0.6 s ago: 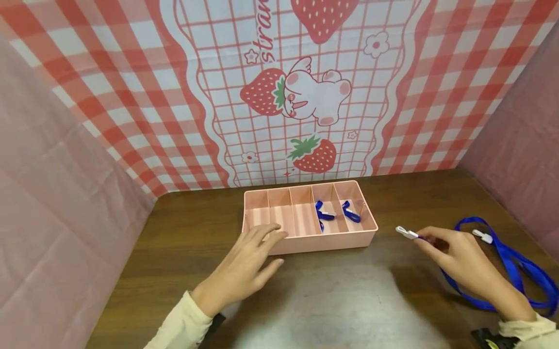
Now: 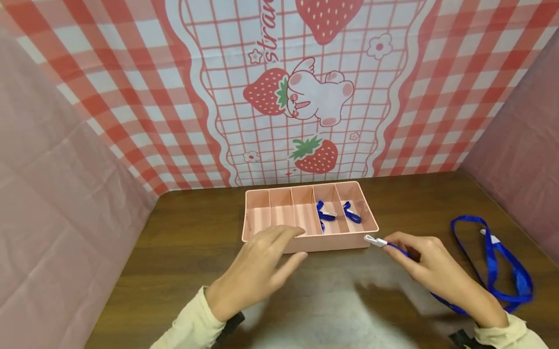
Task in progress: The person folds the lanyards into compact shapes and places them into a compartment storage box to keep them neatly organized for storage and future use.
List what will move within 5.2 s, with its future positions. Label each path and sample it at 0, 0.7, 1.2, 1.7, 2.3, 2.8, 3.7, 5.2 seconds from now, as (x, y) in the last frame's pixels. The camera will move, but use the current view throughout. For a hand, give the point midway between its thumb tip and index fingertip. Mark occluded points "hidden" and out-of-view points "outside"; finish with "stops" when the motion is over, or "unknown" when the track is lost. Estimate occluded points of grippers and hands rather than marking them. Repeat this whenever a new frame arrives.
blue lanyard with white clip: (447, 302) (407, 282) (368, 269) (359, 268) (342, 239) (348, 225) (334, 237) (298, 250)
left hand: (309, 241) (331, 261) (308, 260) (298, 257) (281, 238) (275, 236) (237, 249) (171, 247)
right hand: (389, 248) (335, 265) (309, 260) (308, 263) (329, 242) (368, 225) (396, 237) (435, 246)

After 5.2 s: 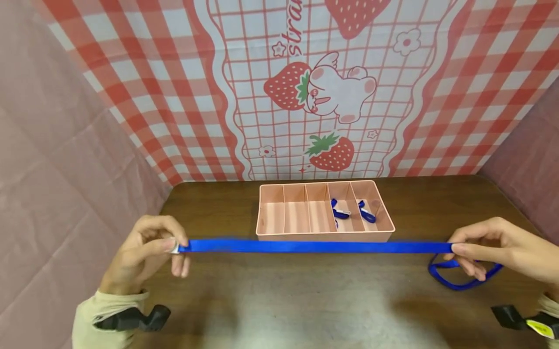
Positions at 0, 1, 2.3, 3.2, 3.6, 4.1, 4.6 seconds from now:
blue lanyard with white clip: (319, 247) (323, 282) (337, 288) (320, 283) (314, 278) (314, 267) (306, 260)
left hand: (194, 238) (203, 303) (278, 288) (341, 252) (339, 243) (334, 240) (336, 246)
right hand: (458, 250) (440, 247) (408, 275) (344, 266) (343, 265) (338, 250) (333, 253)

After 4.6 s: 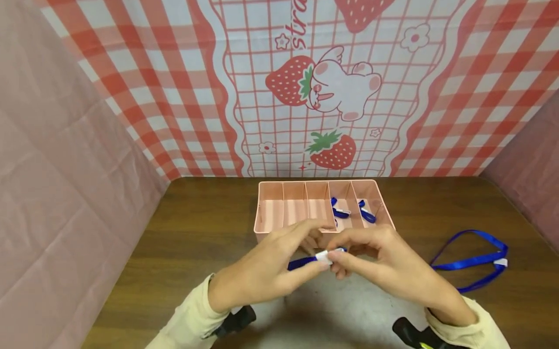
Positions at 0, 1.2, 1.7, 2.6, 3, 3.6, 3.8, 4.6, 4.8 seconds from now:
blue lanyard with white clip: (307, 262) (324, 258) (327, 257) (332, 243) (333, 241) (333, 244) (327, 260) (330, 269) (329, 263)
left hand: (338, 248) (323, 259) (318, 260) (299, 248) (284, 245) (285, 256) (280, 287) (295, 301) (299, 290)
right hand: (335, 256) (336, 259) (348, 258) (377, 243) (391, 238) (396, 235) (392, 238) (371, 252) (368, 251)

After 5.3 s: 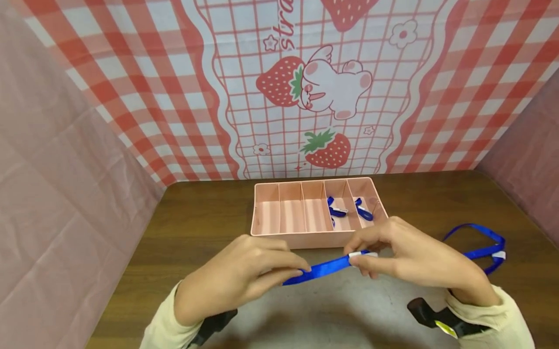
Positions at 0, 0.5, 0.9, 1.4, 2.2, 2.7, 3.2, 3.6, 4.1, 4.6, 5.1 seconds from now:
blue lanyard with white clip: (325, 269) (317, 262) (316, 259) (318, 261) (313, 260) (312, 256) (315, 256) (313, 256) (317, 255) (320, 263) (327, 278)
left hand: (310, 273) (324, 262) (317, 260) (316, 258) (317, 258) (309, 251) (302, 255) (309, 257) (310, 260) (313, 282) (325, 295)
right hand: (354, 262) (328, 262) (321, 259) (319, 267) (326, 260) (332, 256) (331, 258) (337, 256) (345, 255) (342, 255) (340, 263)

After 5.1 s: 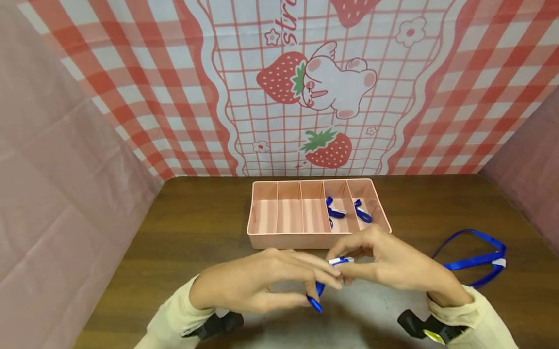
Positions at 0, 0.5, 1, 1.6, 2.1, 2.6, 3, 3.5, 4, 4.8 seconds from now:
blue lanyard with white clip: (323, 283) (320, 264) (314, 250) (315, 263) (317, 262) (310, 248) (294, 211) (284, 199) (284, 203) (289, 215)
left hand: (320, 302) (324, 269) (318, 249) (312, 267) (311, 266) (289, 241) (287, 246) stops
right hand: (337, 268) (319, 259) (318, 252) (319, 268) (317, 264) (318, 247) (303, 212) (297, 200) (295, 208) (303, 212)

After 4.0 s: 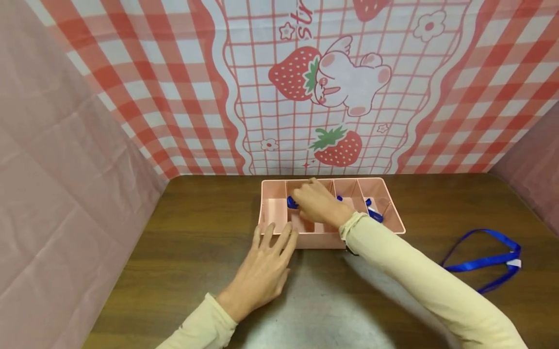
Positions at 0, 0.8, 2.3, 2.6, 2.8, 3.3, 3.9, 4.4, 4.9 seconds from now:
blue lanyard with white clip: (293, 203) (300, 215) stops
blue lanyard with white clip: (481, 260) (481, 260) hidden (470, 268) (475, 265) (479, 256) (447, 248) (355, 303) (358, 300)
left hand: (298, 250) (299, 250) (300, 251) (300, 251) (303, 251) (313, 247) (315, 231) (334, 255) (317, 242)

